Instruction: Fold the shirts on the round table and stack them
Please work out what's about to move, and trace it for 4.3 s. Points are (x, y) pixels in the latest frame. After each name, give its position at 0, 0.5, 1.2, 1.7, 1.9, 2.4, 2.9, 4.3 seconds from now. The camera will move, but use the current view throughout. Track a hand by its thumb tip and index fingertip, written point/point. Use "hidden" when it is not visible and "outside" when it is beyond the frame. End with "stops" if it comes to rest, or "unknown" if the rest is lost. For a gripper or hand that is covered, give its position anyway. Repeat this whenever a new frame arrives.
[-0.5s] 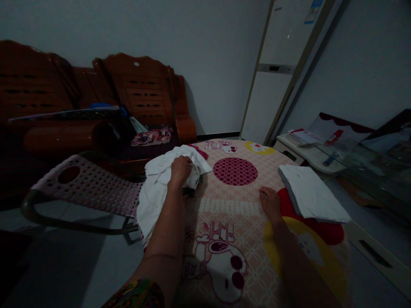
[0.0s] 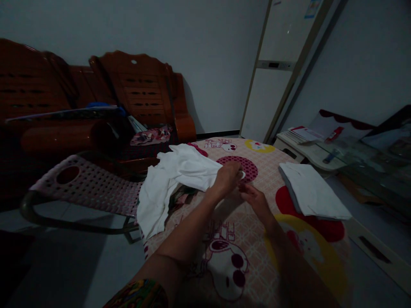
white short-sleeved T-shirt: (199, 169) (213, 175) (235, 181) (236, 181) (237, 182) (221, 175) (239, 175) (240, 174)
left hand: (238, 172)/(240, 172) (255, 188)/(258, 184) (228, 170)/(231, 170) (228, 165)/(232, 164) (233, 168)/(237, 167) (253, 185)/(255, 183) (243, 186)/(248, 180) (244, 194)/(252, 184)
right hand: (242, 194)/(241, 188) (254, 188)/(251, 186) (268, 188)/(267, 184) (265, 190)/(264, 180) (259, 192)/(263, 176) (258, 187)/(254, 186) (289, 185)/(279, 178) unknown

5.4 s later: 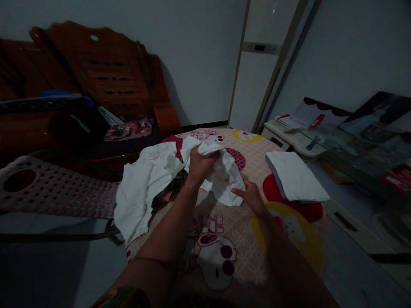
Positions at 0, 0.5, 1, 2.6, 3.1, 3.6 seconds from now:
white short-sleeved T-shirt: (220, 171) (223, 168) (236, 148) (231, 173) (238, 147) (252, 198)
left hand: (218, 152)/(214, 154) (208, 146)/(206, 147) (196, 111)/(195, 116) (202, 179)/(202, 176) (193, 112)/(189, 126) (181, 108)/(188, 124)
right hand: (233, 190)/(234, 187) (249, 182)/(248, 176) (296, 144)/(296, 141) (277, 184)/(274, 181) (318, 135)/(316, 126) unknown

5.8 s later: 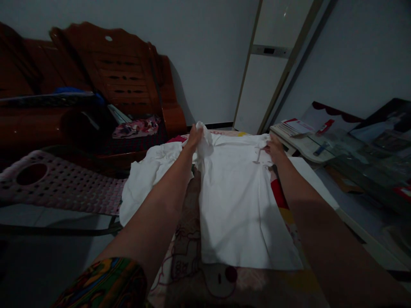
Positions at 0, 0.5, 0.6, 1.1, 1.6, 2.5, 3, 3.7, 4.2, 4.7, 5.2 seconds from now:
white short-sleeved T-shirt: (238, 197) (238, 201) (237, 200) (237, 199) (236, 198) (238, 198) (228, 199) (229, 193) (230, 193) (231, 193) (230, 197)
right hand: (266, 140)/(267, 137) (265, 176)/(262, 174) (267, 184)/(265, 181) (270, 202)/(272, 203) stops

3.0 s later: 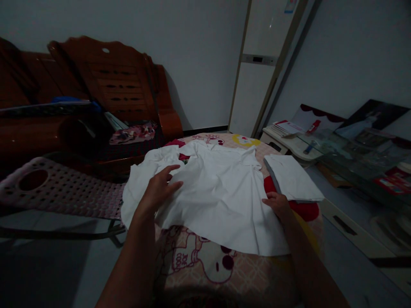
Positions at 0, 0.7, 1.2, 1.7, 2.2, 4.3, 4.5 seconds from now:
left hand: (183, 183)/(180, 168) (176, 189)/(179, 177) (178, 189)/(180, 177) (179, 188)/(180, 176) (176, 190)/(176, 177) (205, 175)/(205, 167) (205, 174)/(205, 167)

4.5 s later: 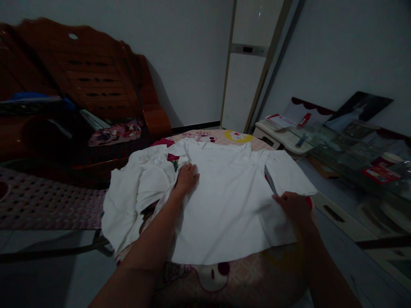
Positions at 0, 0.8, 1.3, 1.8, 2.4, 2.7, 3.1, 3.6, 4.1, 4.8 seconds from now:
left hand: (196, 175)/(196, 167) (197, 174)/(197, 168) (197, 174)/(198, 167) (197, 175)/(199, 168) (195, 175)/(197, 167) (178, 167)/(180, 162) (172, 177)/(170, 164) (161, 182)/(172, 166) (175, 172)/(175, 171) (174, 160)/(172, 158)
right hand: (275, 195)/(281, 203) (284, 200)/(281, 194) (285, 207)/(284, 197) (295, 212)/(293, 206) (210, 198)/(205, 193) (213, 198)/(208, 197) (213, 198)/(207, 198) (213, 199)/(208, 199) (213, 198)/(208, 199) (210, 201)/(204, 201)

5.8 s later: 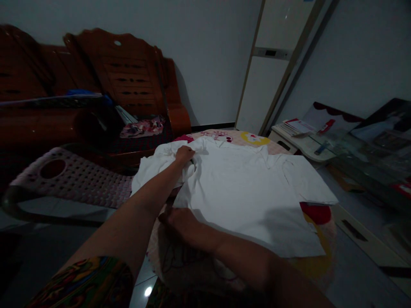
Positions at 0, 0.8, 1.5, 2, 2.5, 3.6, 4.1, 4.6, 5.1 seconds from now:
white short-sleeved T-shirt: (241, 195) (251, 197) (252, 197) (251, 198) (250, 200) (254, 197) stops
left hand: (193, 153)/(193, 153) (210, 144)/(211, 146) (224, 158)/(225, 160) (208, 151)/(206, 151) (223, 137)/(222, 136) (228, 158)/(230, 154) (210, 168)/(212, 170) stops
right hand: (168, 224)/(165, 223) (226, 235)/(219, 227) (228, 240)/(222, 228) (230, 215)/(228, 216) (230, 216)/(227, 215) (225, 230)/(225, 228) (209, 251)/(207, 241) (207, 248)/(202, 242) (194, 248)/(196, 248)

